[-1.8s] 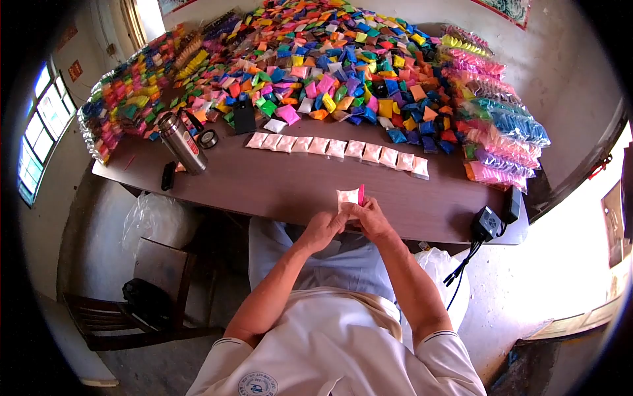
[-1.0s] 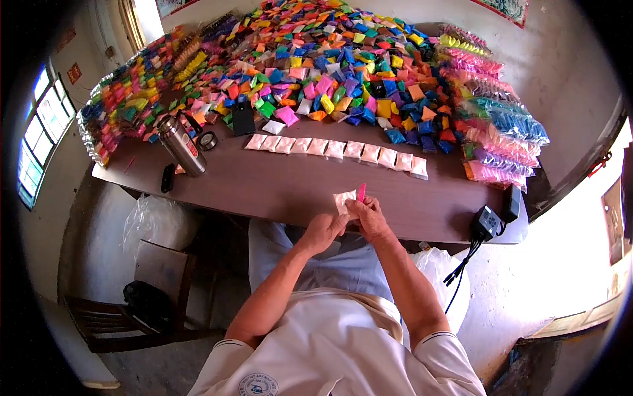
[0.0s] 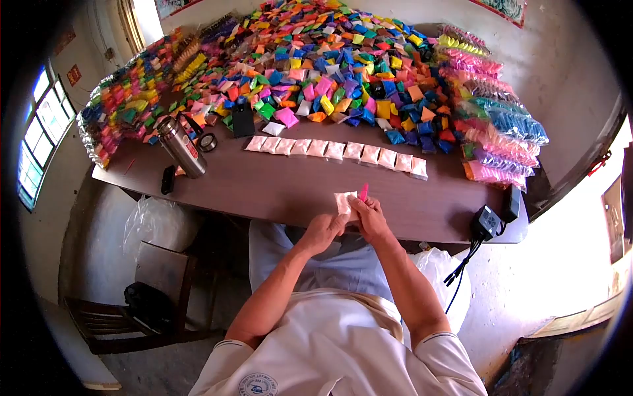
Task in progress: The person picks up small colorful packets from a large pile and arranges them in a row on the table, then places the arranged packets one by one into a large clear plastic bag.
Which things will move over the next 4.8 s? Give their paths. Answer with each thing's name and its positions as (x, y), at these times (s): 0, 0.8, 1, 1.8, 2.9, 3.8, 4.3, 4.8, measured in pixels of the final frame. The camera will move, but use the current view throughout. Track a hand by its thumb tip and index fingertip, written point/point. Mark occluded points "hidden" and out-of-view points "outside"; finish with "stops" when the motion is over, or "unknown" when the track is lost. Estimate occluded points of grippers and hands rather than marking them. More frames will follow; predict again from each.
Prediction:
pale pink packet: (346, 204) (345, 203) (345, 203) (348, 203) (437, 171) (429, 162) stops
thin bright pink strip tool: (364, 192) (358, 197) (359, 195) (362, 197) (446, 162) (431, 162) (414, 153) (388, 145)
left hand: (345, 214)/(338, 231) (344, 214)/(338, 231) (343, 214)/(338, 230) (344, 214)/(337, 230) (344, 194)/(338, 212) (374, 169)/(364, 182) (376, 189)/(369, 197) (376, 195)/(368, 200)
right hand: (351, 198)/(346, 204) (345, 205)/(339, 211) (348, 199)/(341, 205) (347, 202)/(342, 210) (439, 169)/(441, 172) (423, 164)/(430, 161) (404, 153)/(412, 154) (384, 145)/(389, 143)

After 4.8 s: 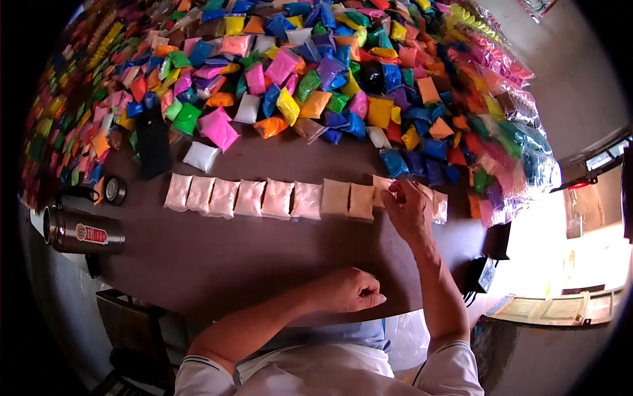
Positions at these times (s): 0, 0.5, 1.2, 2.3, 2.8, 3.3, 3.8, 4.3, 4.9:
thin bright pink strip tool: (393, 194) (350, 184) (288, 181) hidden (441, 199) hidden hidden hidden hidden
pale pink packet: (335, 198) (337, 188) hidden (340, 184) stops
pale pink packet: (277, 199) (277, 199) (281, 189) (287, 185) stops
left hand: (381, 302)/(368, 299) (379, 301)/(367, 299) (380, 298)/(359, 296) (375, 293)/(369, 294) (375, 289)/(367, 293) stops
right hand: (387, 195)/(393, 190) (349, 187)/(350, 177) (279, 191)/(276, 174) (418, 193)/(415, 186) (441, 201)/(443, 198) (439, 198)/(441, 193) (432, 199)/(433, 194) (404, 196)/(404, 188) (402, 195)/(403, 182)

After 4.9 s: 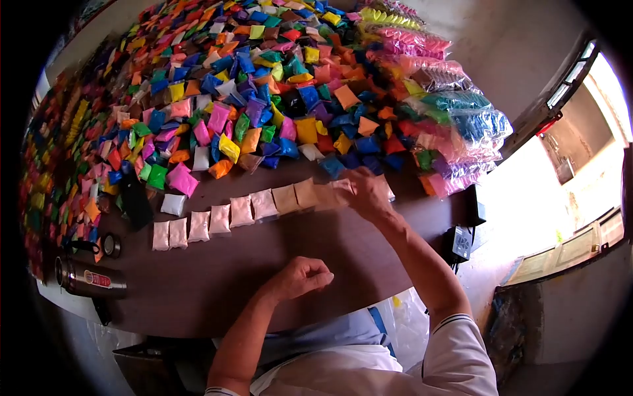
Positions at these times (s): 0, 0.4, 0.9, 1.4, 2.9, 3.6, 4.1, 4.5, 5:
thin bright pink strip tool: hidden (393, 174) (401, 180) (409, 186) stops
clear plastic bag: hidden hidden hidden hidden hidden (463, 326) (431, 322) (416, 316) (415, 324)
left hand: (331, 278)/(327, 283) (330, 277)/(328, 283) (328, 275)/(327, 281) (324, 268)/(323, 275) (321, 256)/(313, 267) (335, 272)/(329, 280) (334, 274)/(329, 282) (328, 267)/(323, 277) (321, 259)/(316, 271)
right hand: (337, 193)/(335, 182) (388, 175)/(394, 178) (391, 196)/(395, 187) (484, 212)/(478, 220) (413, 315)/(414, 319) (463, 324)/(459, 327) (427, 312)/(423, 316) (411, 313)/(406, 310) (415, 322)/(416, 316)

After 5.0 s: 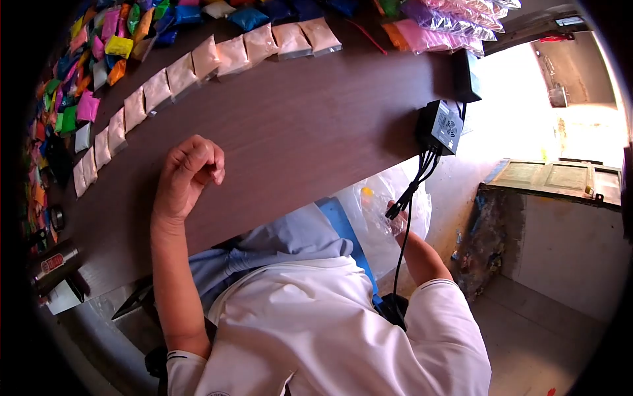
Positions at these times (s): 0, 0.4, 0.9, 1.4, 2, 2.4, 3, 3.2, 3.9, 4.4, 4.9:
clear plastic bag: (390, 218) (397, 227) (401, 222) (426, 240) (546, 187) (207, 151) (163, 207) (133, 245) (162, 255) (165, 249) (207, 291)
left hand: (205, 145)/(207, 165) (203, 144)/(204, 164) (213, 151)/(215, 168) (229, 165)/(228, 178) (219, 166)/(222, 175) (179, 200)/(204, 205) (159, 246)/(175, 238) (124, 275)/(145, 265) (157, 290)/(164, 277) (179, 278)/(189, 269) (150, 282)/(153, 274)
right hand: (390, 216)/(391, 208) (400, 219)/(402, 212) (395, 217)/(398, 215) (419, 227)/(412, 232) (565, 167)/(553, 164) (253, 214)/(252, 210) (210, 276)/(192, 268) (221, 272)/(207, 248) (210, 249)/(220, 227) (224, 234)/(208, 218) (228, 280)/(207, 268)

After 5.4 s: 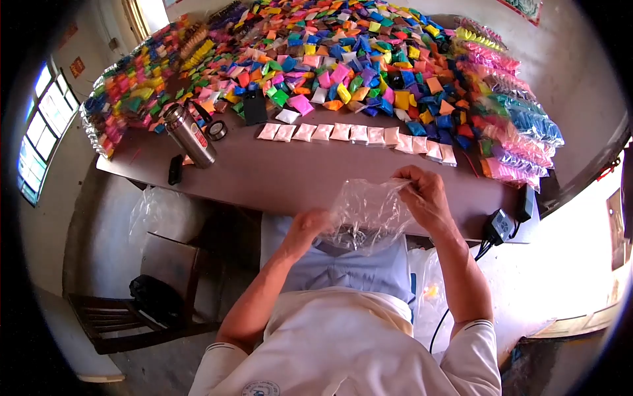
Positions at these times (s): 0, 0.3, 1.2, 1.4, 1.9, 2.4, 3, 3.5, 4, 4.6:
clear plastic bag: (368, 213) (367, 213) (370, 231) (366, 240) (362, 241) (365, 234) (366, 224) (363, 198) (380, 195) (373, 188)
left hand: (330, 222)/(332, 220) (322, 216)/(329, 222) (342, 221)/(340, 215) (346, 224)/(340, 217) (333, 225)/(332, 217) (332, 220)/(330, 220) (339, 221)/(325, 208) (336, 210)/(326, 216) (332, 207)/(325, 208) (325, 202)/(320, 198)
right hand: (401, 188)/(396, 182) (401, 188)/(395, 183) (396, 212)/(407, 180) (372, 224)/(375, 208) (380, 220)/(381, 214) (372, 210)/(376, 206) (362, 195)/(366, 194) (360, 167)/(357, 159) (342, 233)/(339, 215) (341, 231)/(340, 218)

